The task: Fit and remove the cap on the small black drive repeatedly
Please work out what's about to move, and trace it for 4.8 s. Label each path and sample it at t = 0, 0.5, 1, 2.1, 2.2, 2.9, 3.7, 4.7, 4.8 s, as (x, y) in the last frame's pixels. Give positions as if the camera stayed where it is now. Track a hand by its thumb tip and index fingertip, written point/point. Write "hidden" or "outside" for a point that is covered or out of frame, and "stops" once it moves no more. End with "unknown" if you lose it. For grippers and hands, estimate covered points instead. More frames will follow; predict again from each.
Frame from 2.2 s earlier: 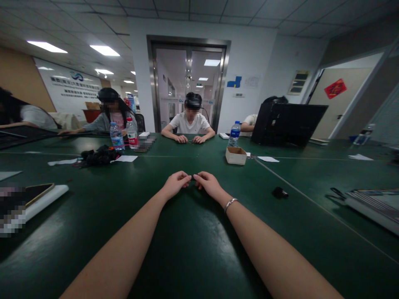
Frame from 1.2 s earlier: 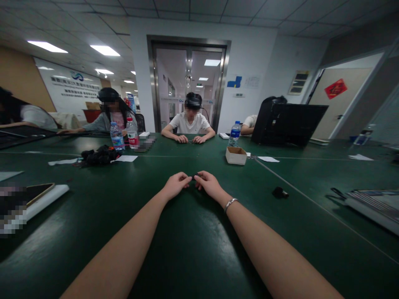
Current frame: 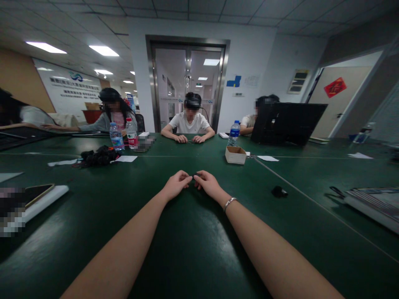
small black USB drive: (194, 179) (192, 179) (189, 178) hidden hidden hidden (61, 202) stops
small black USB drive: (279, 192) (279, 192) (279, 192) (279, 192) (279, 192) (230, 182) (188, 174) stops
left hand: (192, 176)/(190, 180) (190, 174)/(190, 182) (187, 169)/(190, 175) (91, 189)/(91, 185) (91, 189)/(91, 186) unknown
right hand: (194, 177)/(194, 175) (194, 177)/(195, 175) (190, 181)/(193, 177) (196, 185)/(194, 181) (201, 182)/(200, 178) (229, 187)/(227, 180) (183, 176)/(186, 176) (191, 169)/(188, 167) (190, 170)/(189, 167)

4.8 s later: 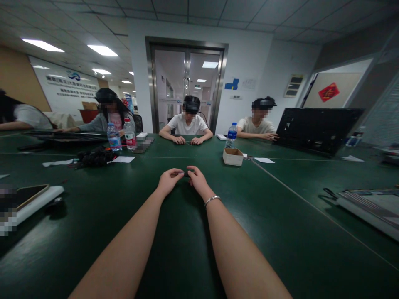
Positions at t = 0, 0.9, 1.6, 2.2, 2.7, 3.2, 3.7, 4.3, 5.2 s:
left hand: (184, 175)/(183, 173) (183, 171)/(183, 175) (183, 172)/(182, 176) (182, 169)/(179, 180) (183, 169)/(182, 171) unknown

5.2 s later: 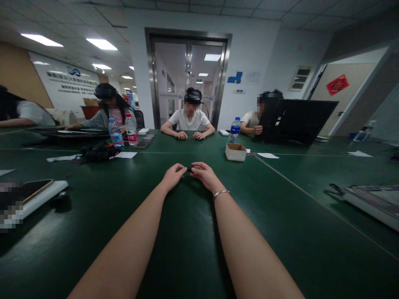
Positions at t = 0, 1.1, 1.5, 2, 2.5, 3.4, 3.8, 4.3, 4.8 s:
small black USB drive: (190, 169) (189, 169) (189, 169) (189, 172) (220, 175) (279, 179) hidden hidden hidden
left hand: (186, 166)/(185, 172) (186, 166)/(186, 172) (186, 165)/(185, 172) (186, 167)/(187, 175) (117, 184)/(113, 175) (113, 177)/(113, 177) (179, 177)/(179, 172) (165, 175)/(165, 174) (172, 177)/(174, 177)
right hand: (191, 170)/(193, 165) (192, 169)/(193, 165) (191, 169)/(193, 165) (185, 176)/(186, 172) (255, 173)/(253, 177) (280, 171)/(275, 179) (259, 170)/(264, 167) (277, 181)/(276, 180) (285, 181)/(285, 180)

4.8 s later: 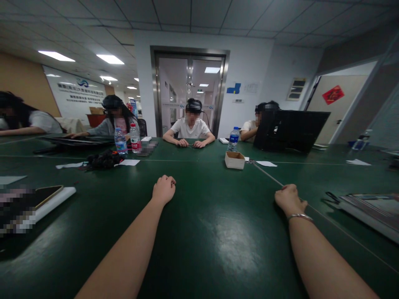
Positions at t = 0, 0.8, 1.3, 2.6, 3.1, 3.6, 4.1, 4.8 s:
left hand: (173, 185)/(175, 184) (191, 176)/(192, 176) (189, 175)/(190, 174) (186, 177)/(185, 172) (187, 175)/(186, 175) (186, 173)/(185, 177) (188, 175)/(185, 177) (187, 174)/(184, 180)
right hand: (281, 189)/(282, 188) (188, 187)/(185, 185) (183, 184)/(183, 181) (194, 177)/(195, 174) stops

